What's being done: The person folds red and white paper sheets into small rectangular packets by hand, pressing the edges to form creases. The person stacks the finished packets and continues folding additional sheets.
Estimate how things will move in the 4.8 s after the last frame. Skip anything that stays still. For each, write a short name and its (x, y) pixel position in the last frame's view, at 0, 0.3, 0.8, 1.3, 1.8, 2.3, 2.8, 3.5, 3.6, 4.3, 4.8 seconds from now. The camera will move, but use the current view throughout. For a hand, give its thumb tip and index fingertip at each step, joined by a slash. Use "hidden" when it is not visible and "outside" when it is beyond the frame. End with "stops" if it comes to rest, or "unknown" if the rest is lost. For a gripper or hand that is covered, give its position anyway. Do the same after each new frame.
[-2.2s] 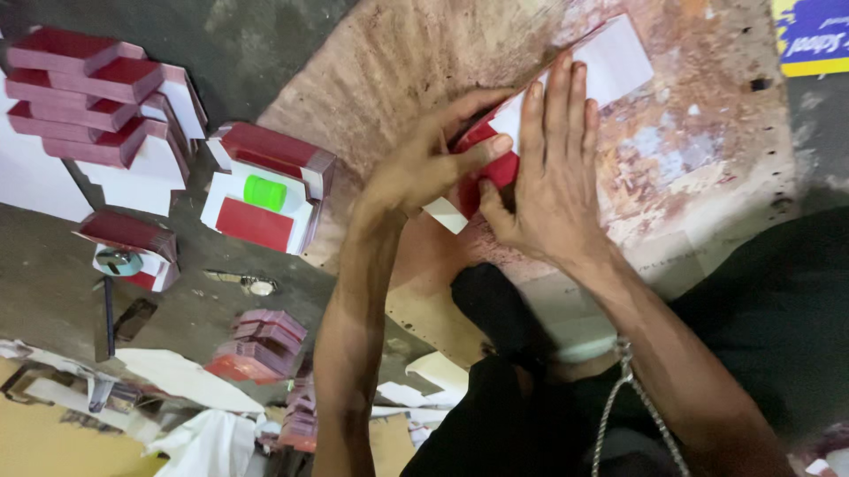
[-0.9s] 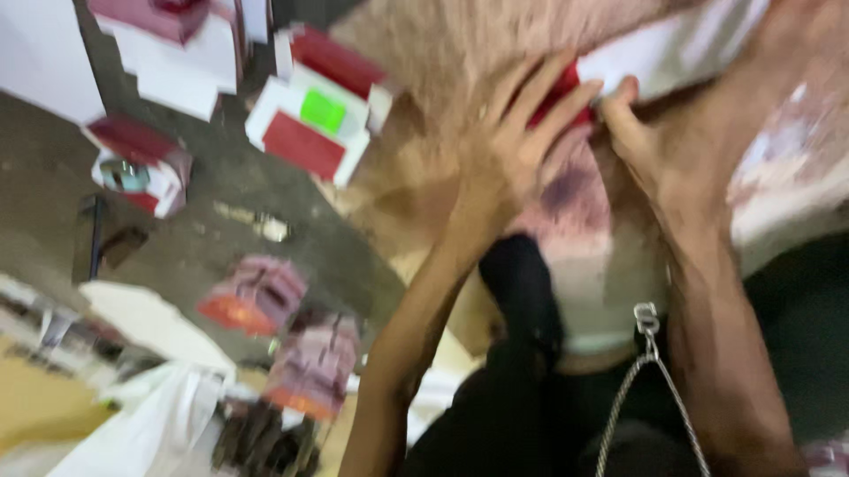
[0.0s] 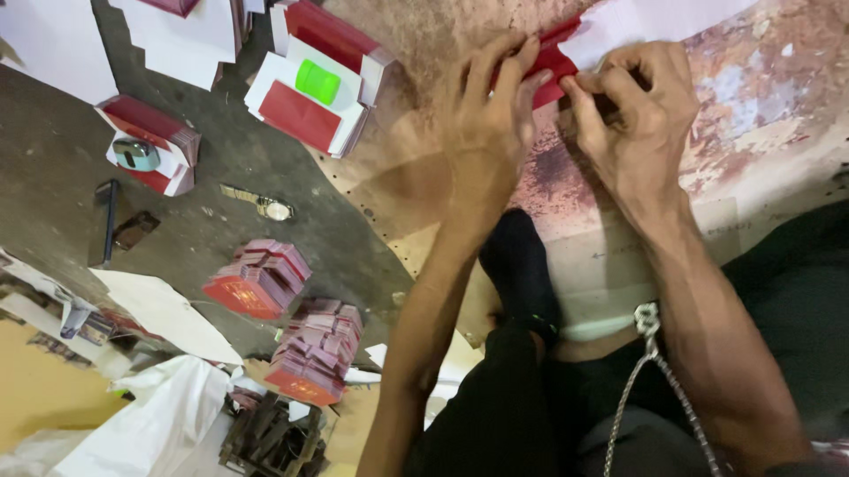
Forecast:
bundle of red and white paper sheets: (604, 37) (601, 36) (602, 36) (608, 52) (589, 45) (591, 34) (575, 46) (586, 54) (581, 51) stops
left hand: (528, 82)/(526, 46) (539, 86)/(529, 57) (542, 112)/(542, 92) (534, 79)/(508, 29) (542, 61)/(517, 22) (528, 91)/(540, 41) (541, 86)/(552, 43) (537, 57)/(534, 28) (534, 59)/(531, 32) (553, 79)/(533, 20) (541, 80)/(527, 43)

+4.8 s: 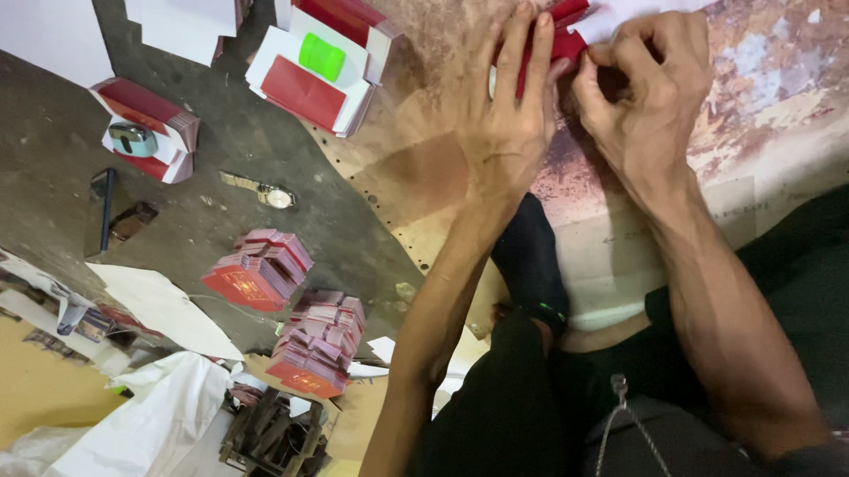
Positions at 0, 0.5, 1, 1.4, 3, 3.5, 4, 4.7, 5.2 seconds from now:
bundle of red and white paper sheets: (597, 19) (595, 18) (592, 23) (592, 24) outside (655, 3) outside (610, 13) (562, 36)
round dark pressing stone: hidden hidden hidden hidden hidden hidden (614, 9) outside outside
left hand: (554, 54)/(541, 11) (528, 41)/outside (534, 59)/(528, 24) (532, 68)/(529, 34) (568, 79)/(563, 34) (601, 70)/outside (586, 62)/outside (576, 82)/(526, 14) (559, 73)/outside

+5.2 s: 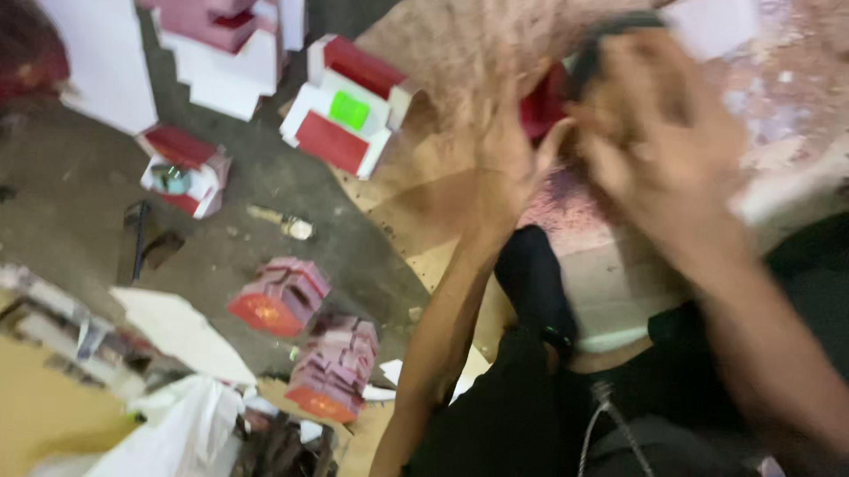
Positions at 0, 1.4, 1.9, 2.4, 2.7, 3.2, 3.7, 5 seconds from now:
bundle of red and white paper sheets: (564, 90) (547, 93) (634, 64) (629, 51) (601, 49) (600, 53) (603, 60) (652, 47)
round dark pressing stone: (613, 66) (597, 72) (723, 49) (798, 64) (727, 14) (687, 70) hidden hidden
left hand: (563, 121)/(501, 56) (573, 109)/(514, 45) (571, 100)/(599, 46) (552, 120)/(629, 58) (557, 120)/(620, 57) (583, 100)/(552, 54) (561, 86)/(550, 51) (570, 70)/(584, 16)
right hand: (597, 106)/(624, 29) (606, 126)/(627, 60) (677, 62)/(717, 15) (767, 83)/(796, 54) (726, 31)/(750, 13) (652, 85)/(721, 22) (734, 161)/(812, 106) (655, 112)/(725, 28)

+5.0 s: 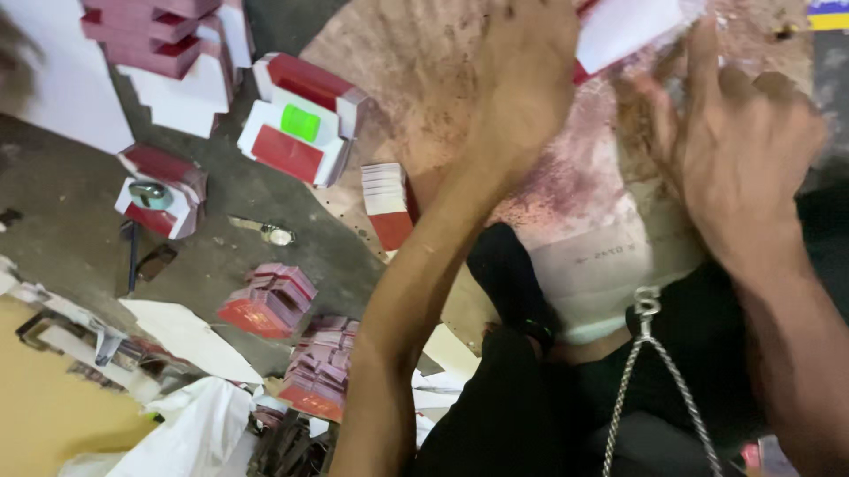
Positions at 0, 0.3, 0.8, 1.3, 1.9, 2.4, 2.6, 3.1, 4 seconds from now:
bundle of red and white paper sheets: (621, 33) (608, 29) (565, 187) (573, 209) (544, 235) (543, 199) (546, 193) (547, 204) (538, 203)
left hand: (544, 60)/(553, 6) (559, 44)/(573, 13) (559, 210)/(543, 168) (540, 226)/(541, 197) (519, 240)/(524, 201) (536, 246)/(526, 211) stops
right hand: (624, 96)/(683, 9) (581, 119)/(609, 67) (590, 209)/(588, 187) (568, 217)/(582, 221) (611, 174)/(614, 147) (571, 182)/(579, 156) (571, 178)/(581, 154) (577, 192)/(590, 169) (560, 181)/(569, 156)

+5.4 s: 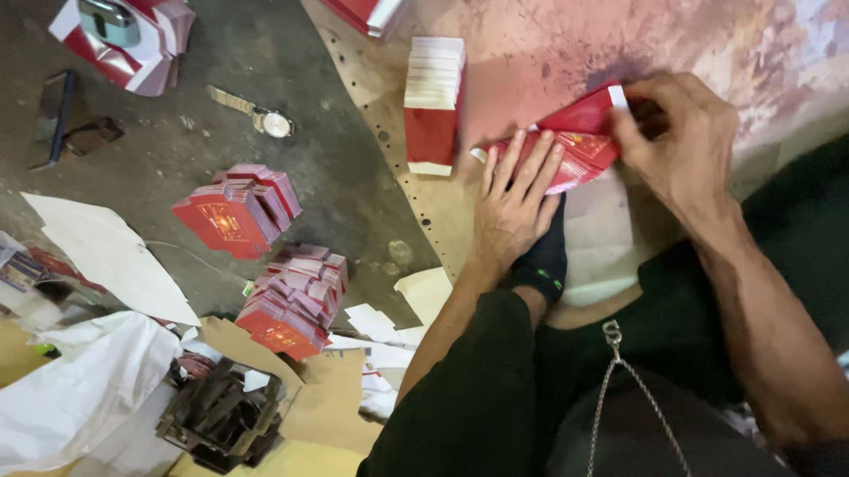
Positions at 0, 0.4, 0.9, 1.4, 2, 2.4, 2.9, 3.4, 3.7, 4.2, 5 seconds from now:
bundle of red and white paper sheets: (573, 139) (570, 139) (575, 146) (574, 150) (565, 138) (559, 144) (564, 142) (563, 149) (567, 154) (557, 148) (541, 148)
left hand: (556, 191)/(559, 145) (557, 192)/(558, 147) (561, 195)/(558, 146) (562, 197)/(556, 146) (555, 192)/(549, 149) (555, 194)/(548, 149) (558, 198)/(546, 153) (561, 201)/(543, 154) (562, 201)/(542, 153) (556, 203)/(541, 157) (551, 199)/(533, 154)
right hand: (607, 119)/(620, 102) (609, 120)/(619, 96) (600, 120)/(617, 101) (590, 149)/(607, 113) (600, 124)/(613, 95) (597, 130)/(609, 104) (594, 124)/(603, 110) (587, 135)/(601, 105) (588, 141)/(602, 110) (580, 140)/(599, 112) (573, 135)/(587, 114)

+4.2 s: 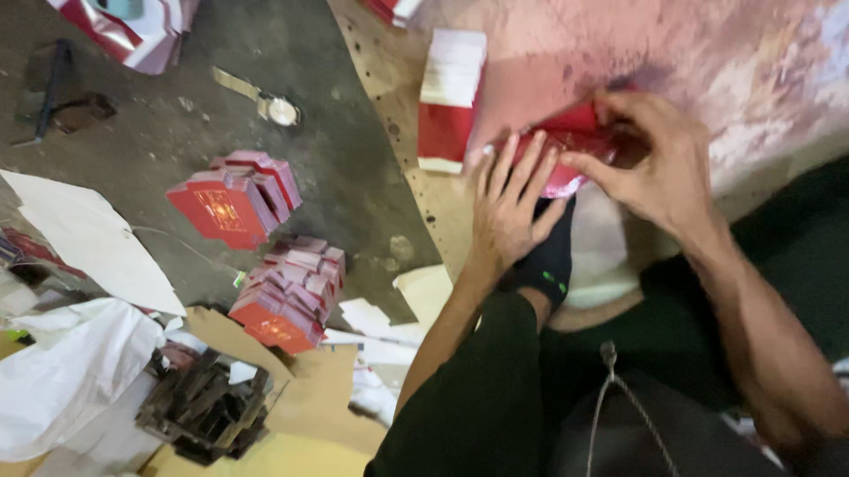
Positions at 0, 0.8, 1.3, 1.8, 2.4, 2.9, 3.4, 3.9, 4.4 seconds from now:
bundle of red and white paper sheets: (568, 139) (551, 138) (560, 134) (559, 125) (560, 129) (552, 122) (543, 119) (545, 129) (547, 141)
left hand: (563, 195)/(551, 148) (558, 191)/(543, 145) (559, 186)/(541, 140) (564, 187)/(541, 135) (559, 187)/(538, 142) (548, 183)/(532, 140) (547, 180)/(529, 138) stops
right hand: (593, 132)/(614, 103) (586, 126)/(602, 104) (598, 123)/(608, 101) (589, 118)/(600, 95) (575, 128)/(593, 104) (569, 134)/(587, 106) (572, 127)/(586, 100) (577, 116)/(586, 99) (567, 123)/(578, 103)

